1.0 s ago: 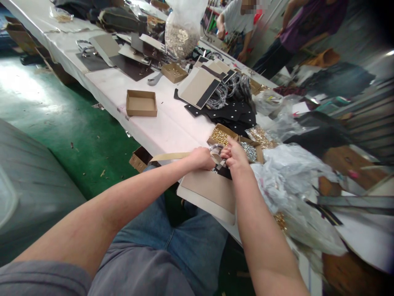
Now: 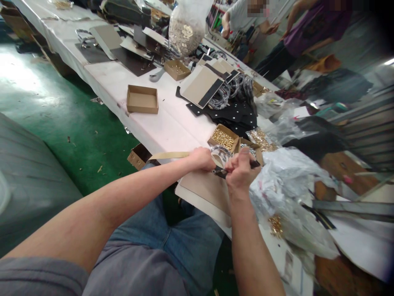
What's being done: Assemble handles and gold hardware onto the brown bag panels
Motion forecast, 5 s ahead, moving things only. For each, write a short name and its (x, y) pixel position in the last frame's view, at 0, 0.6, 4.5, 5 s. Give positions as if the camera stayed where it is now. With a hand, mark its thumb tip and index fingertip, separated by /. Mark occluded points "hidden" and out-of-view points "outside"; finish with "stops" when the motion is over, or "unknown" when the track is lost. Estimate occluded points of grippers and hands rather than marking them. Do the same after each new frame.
dark metal pliers: (235, 169) hidden (227, 164) (247, 189)

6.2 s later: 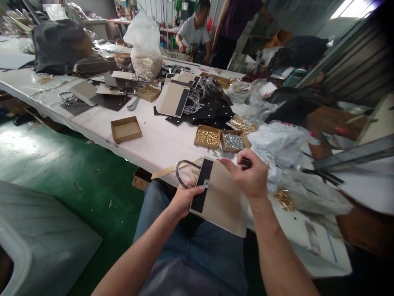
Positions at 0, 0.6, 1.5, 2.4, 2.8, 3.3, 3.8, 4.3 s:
brown and beige bag panel with handle: (219, 196) (215, 191) (215, 191) (216, 187) (216, 188) (213, 187) stops
dark metal pliers: (246, 164) (224, 180) (221, 171) (230, 178) (230, 179) (228, 178) (220, 172) (226, 177)
left hand: (207, 188)/(208, 186) (208, 185)/(209, 183) (210, 180)/(210, 178) (210, 180)/(208, 180) (209, 180)/(208, 180) (208, 179)/(207, 180) stops
right hand: (221, 162)/(232, 164) (228, 165)/(228, 185) (217, 157)/(221, 172) (252, 159)/(245, 178) (259, 164)/(246, 181) (246, 159)/(239, 179) (224, 153)/(225, 172) (243, 157)/(237, 176)

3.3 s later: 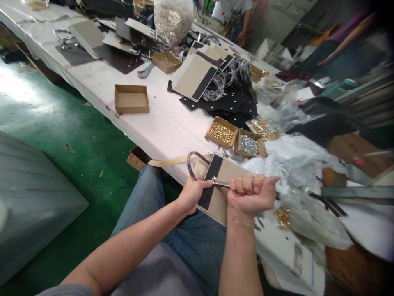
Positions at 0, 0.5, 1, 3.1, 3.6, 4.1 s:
dark metal pliers: (243, 188) (239, 181) (241, 187) (238, 183) (234, 178) (237, 175)
right hand: (278, 175)/(256, 192) (254, 160)/(244, 182) (275, 171)/(255, 189) (251, 161)/(243, 184) (243, 156)/(239, 179) (247, 153)/(241, 176)

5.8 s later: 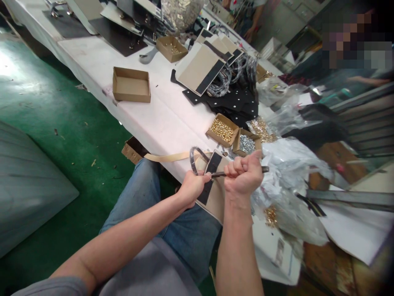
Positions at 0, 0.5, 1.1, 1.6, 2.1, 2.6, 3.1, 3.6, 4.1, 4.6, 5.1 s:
brown and beige bag panel with handle: (217, 187) (216, 191) (235, 198) (212, 186) (206, 188) (232, 207) (273, 246) (259, 248) (249, 256) (246, 247) (211, 213)
dark metal pliers: (239, 172) (233, 169) (303, 237) (360, 242) (304, 263) (288, 244) (321, 278) stops
thin metal screwdriver: hidden hidden hidden hidden hidden hidden (266, 214) (285, 237) outside (284, 260) (269, 205)
left hand: (213, 174)/(207, 181) (214, 175)/(211, 178) (225, 185)/(223, 180) (203, 180)/(201, 166) (198, 181)/(194, 166) (224, 206)/(220, 184) (227, 255)/(282, 245) (219, 254)/(267, 249) (177, 229)/(201, 223) (185, 215)/(190, 215) (205, 175)/(193, 175)
right hand: (256, 150)/(245, 171) (248, 143)/(241, 165) (284, 220)/(295, 229) (343, 231)/(343, 229) (272, 238)/(269, 235) (271, 236)/(284, 233) (270, 247)/(280, 207) (266, 265)/(275, 235) outside (265, 261)/(293, 276) (242, 195)/(245, 193)

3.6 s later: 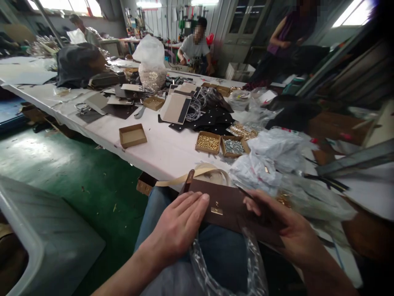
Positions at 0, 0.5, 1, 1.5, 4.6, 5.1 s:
brown and beige bag panel with handle: (228, 210) (217, 214) (221, 213) (210, 208) (211, 191) (210, 194)
thin metal screwdriver: (255, 203) (308, 264) (257, 218) (252, 187) (238, 185) (238, 185)
left hand: (199, 220)/(212, 198) (175, 217)/(184, 203) (177, 205)/(181, 204) (193, 178)/(185, 182) (194, 170)/(189, 177) (195, 170)/(190, 177)
right hand: (247, 227)/(246, 203) (265, 241)/(277, 262) (235, 219)/(264, 227) (228, 186)/(235, 185) unknown

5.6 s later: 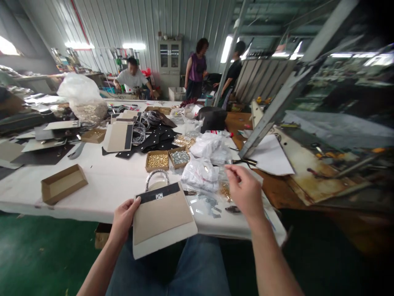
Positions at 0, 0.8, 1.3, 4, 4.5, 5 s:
brown and beige bag panel with handle: (163, 218) (165, 216) (158, 221) hidden hidden (131, 238)
left hand: (142, 198)/(141, 207) (144, 196)/(144, 205) (135, 202)/(139, 202) unknown
right hand: (228, 173)/(221, 169) (210, 172)/(208, 172) (210, 170)/(210, 170) unknown

